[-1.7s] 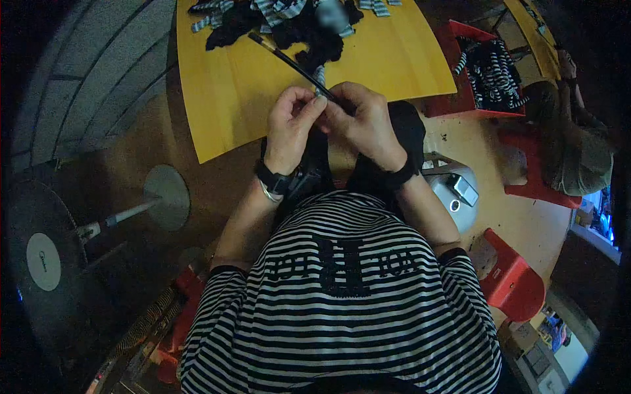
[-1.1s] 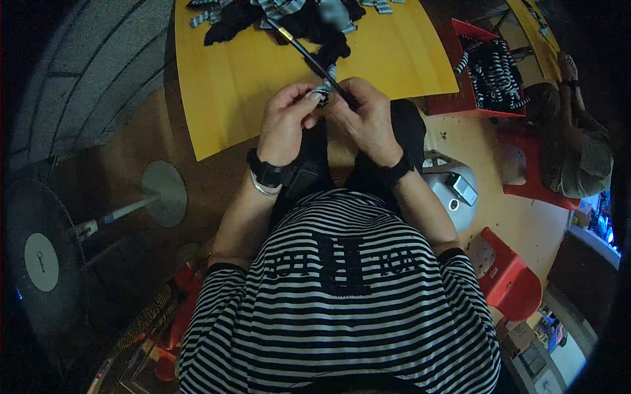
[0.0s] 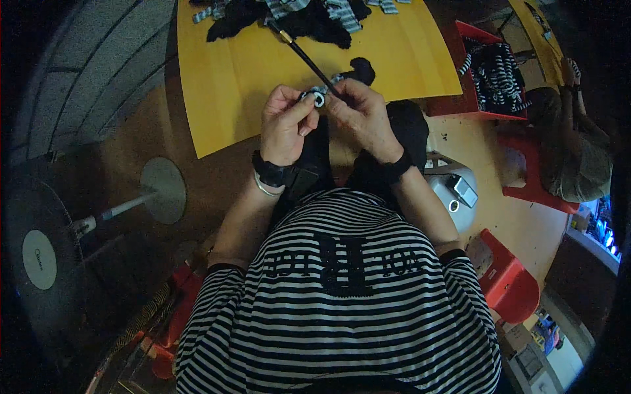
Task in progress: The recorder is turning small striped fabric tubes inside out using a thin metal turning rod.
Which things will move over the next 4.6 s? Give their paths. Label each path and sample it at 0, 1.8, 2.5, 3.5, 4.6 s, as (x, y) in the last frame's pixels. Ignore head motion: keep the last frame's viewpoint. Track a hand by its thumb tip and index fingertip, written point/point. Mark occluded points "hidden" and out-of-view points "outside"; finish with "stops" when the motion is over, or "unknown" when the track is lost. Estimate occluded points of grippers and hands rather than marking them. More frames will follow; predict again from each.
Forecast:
thin black turning rod with yellow band: (311, 65) (335, 56) (302, 53) (311, 99) (306, 100)
black and white striped fabric tube: (333, 81) (307, 97) (311, 98) (268, 73) (252, 75)
left hand: (310, 98)/(302, 99) (304, 109)/(300, 96) (303, 82)/(329, 91) (240, 59)/(277, 61) (224, 58)/(250, 53)
right hand: (327, 101)/(329, 100) (330, 99)/(328, 99) (323, 95)/(322, 83) (352, 136)/(347, 118) (350, 132)/(343, 116)

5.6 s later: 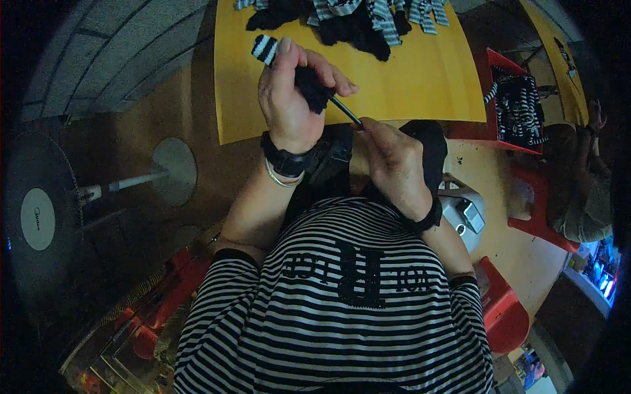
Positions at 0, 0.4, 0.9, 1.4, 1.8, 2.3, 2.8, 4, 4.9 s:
thin black turning rod with yellow band: (337, 102) (332, 93) (334, 107) (336, 107) (327, 113) (346, 90) (354, 94) (355, 100) (330, 86)
black and white striped fabric tube: (294, 73) (286, 60) (283, 70) (300, 71) (291, 66) (296, 45) (302, 54) (318, 66) (304, 61)
left hand: (285, 50)/(308, 67) (242, 47)/(292, 11) (238, 47)/(295, 43) (257, 48)/(311, 57) (254, 39)/(295, 52) (276, 26)/outside (258, 23)/(305, 20) (280, 32)/(329, 46) (283, 43)/(324, 59)
right hand: (365, 138)/(364, 124) (364, 131)/(360, 121) (367, 139)/(358, 132) (368, 146)/(366, 132) (352, 148)/(343, 144) (374, 136)/(365, 129) (386, 140)/(383, 128) (391, 142)/(386, 125) (358, 125)/(355, 111)

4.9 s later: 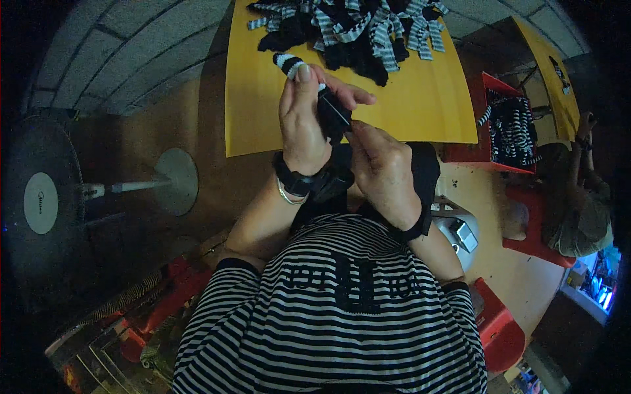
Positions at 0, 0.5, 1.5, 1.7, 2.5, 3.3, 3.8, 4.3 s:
thin black turning rod with yellow band: (333, 107) (338, 118) (338, 118) (339, 120) (329, 113) (339, 132) (349, 126) (355, 122)
black and white striped fabric tube: (313, 84) (303, 82) (292, 77) (288, 74) (276, 67) (285, 62) (279, 64) (283, 67)
left hand: (296, 67)/(330, 83) (277, 68)/(313, 74) (274, 68)/(311, 80) (285, 68)/(328, 87) (269, 67)/(312, 79) (285, 64)/(311, 72) stops
right hand: (357, 144)/(354, 131) (371, 161)/(371, 146) (363, 152)/(361, 138) (356, 145)/(353, 132) (361, 152)/(361, 142) (383, 170)/(377, 158) (387, 164)/(380, 152) (389, 158)/(381, 146)

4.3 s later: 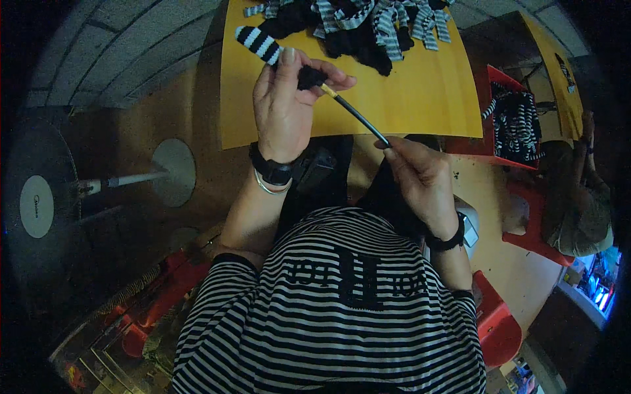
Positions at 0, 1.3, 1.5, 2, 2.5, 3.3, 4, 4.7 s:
thin black turning rod with yellow band: (356, 114) (345, 117) (339, 110) (337, 107) (348, 122) (327, 114) (340, 106) (343, 116)
black and white striped fabric tube: (277, 56) (279, 55) (281, 54) (296, 67) (300, 83) (267, 73) (288, 63) (282, 70)
left hand: (280, 56)/(310, 63) (293, 63)/(327, 76) (291, 59)/(327, 73) (312, 74)/(347, 93) (281, 66)/(328, 79) (260, 59)/(283, 51) (290, 62)/(314, 44) (255, 54)/(287, 47)
right hand: (392, 153)/(383, 140) (384, 159)/(377, 147) (373, 154)/(371, 138) (351, 129)/(349, 117) (367, 145)/(364, 126) (351, 149)/(350, 135) (347, 125)/(348, 114) (355, 143)/(352, 135)

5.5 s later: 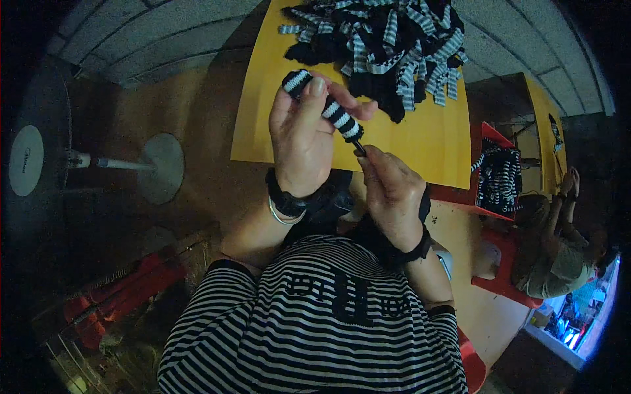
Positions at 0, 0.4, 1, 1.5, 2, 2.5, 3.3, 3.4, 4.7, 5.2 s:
thin black turning rod with yellow band: (359, 147) (359, 148) (355, 149) (365, 145) (365, 152) (372, 151) (366, 148) (367, 148) (357, 142) (336, 136)
black and white striped fabric tube: (324, 104) (314, 102) (317, 105) (333, 97) (324, 104) (333, 112) (323, 107) (324, 109) (311, 103) (299, 96)
left hand: (306, 79)/(335, 92) (306, 85)/(328, 80) (306, 90)/(329, 82) (304, 88)/(342, 62) (300, 84)/(323, 78) (340, 92)/(349, 104) (313, 86)/(336, 101) (316, 89)/(338, 106) (321, 81)/(328, 88) (307, 85)/(316, 74)
right hand: (365, 165)/(368, 153) (375, 180)/(379, 168) (359, 169)/(363, 161) (366, 159)/(362, 155) (383, 183)/(372, 184) (376, 170)/(372, 167) (376, 168)/(369, 168) (374, 168)/(367, 168) (368, 163)/(365, 162) (336, 144)/(329, 149)

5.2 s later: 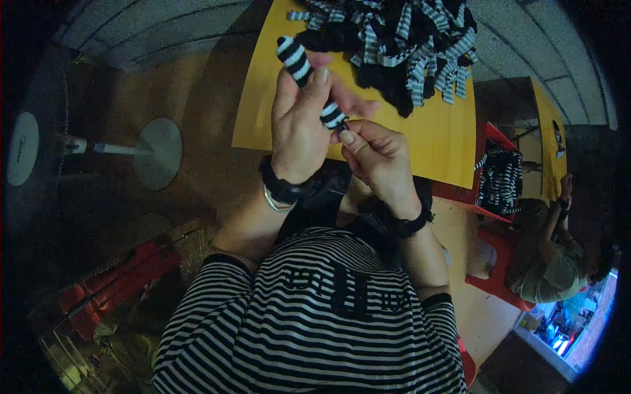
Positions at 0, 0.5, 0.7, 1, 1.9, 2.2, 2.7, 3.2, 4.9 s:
thin black turning rod with yellow band: (344, 127) (356, 131) (361, 129) (371, 134) (358, 147) (360, 147) (364, 147) hidden hidden
black and white striped fabric tube: (310, 83) (313, 86) (320, 89) (325, 92) (331, 98) (332, 93) (322, 92) (314, 90) (326, 90)
left hand: (319, 72)/(328, 61) (303, 66)/(323, 60) (315, 67)/(332, 65) (328, 67)/(342, 96) (319, 70)/(341, 74) (337, 80)/(354, 112) (319, 67)/(342, 79) (321, 70)/(340, 103) (314, 83)/(342, 114)
right hand: (345, 136)/(336, 140) (370, 157)/(362, 159) (375, 153)/(368, 155) (381, 152)/(378, 150) (360, 149)/(353, 152) (357, 151)/(353, 151) (369, 167)/(368, 168) (352, 149)/(352, 148) (362, 158)/(357, 162)

